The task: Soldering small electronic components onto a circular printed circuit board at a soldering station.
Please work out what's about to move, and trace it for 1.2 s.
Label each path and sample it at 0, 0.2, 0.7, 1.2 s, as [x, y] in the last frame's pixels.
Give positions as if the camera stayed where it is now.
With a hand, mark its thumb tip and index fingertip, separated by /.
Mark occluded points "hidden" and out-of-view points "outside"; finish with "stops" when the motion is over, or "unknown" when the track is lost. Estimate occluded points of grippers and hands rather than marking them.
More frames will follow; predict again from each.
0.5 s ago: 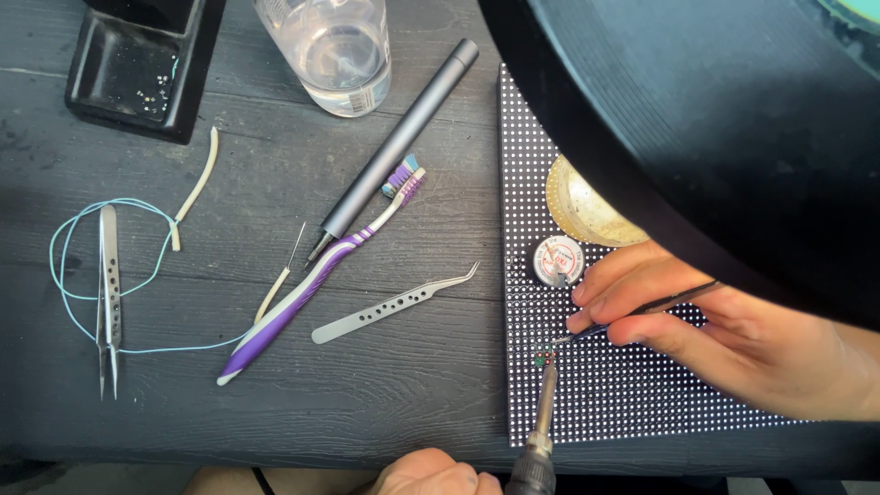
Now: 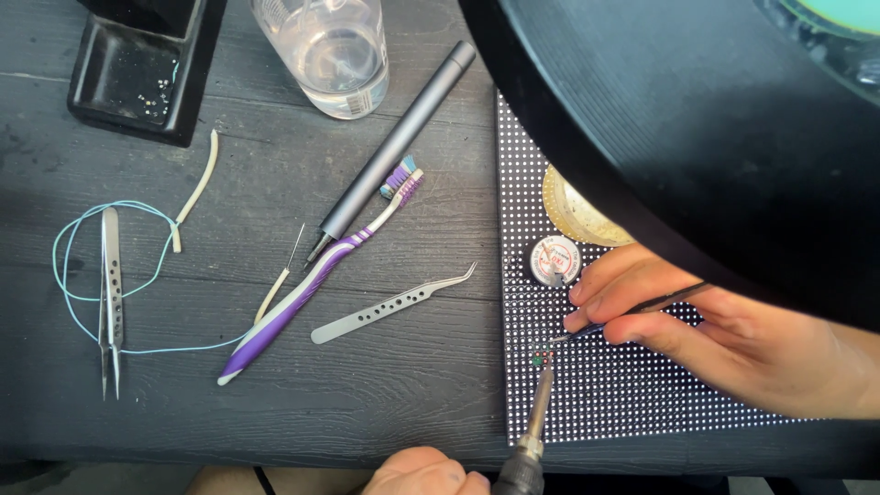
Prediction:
left hand: [456, 487]/outside [456, 481]/outside [460, 472]/outside [463, 471]/outside

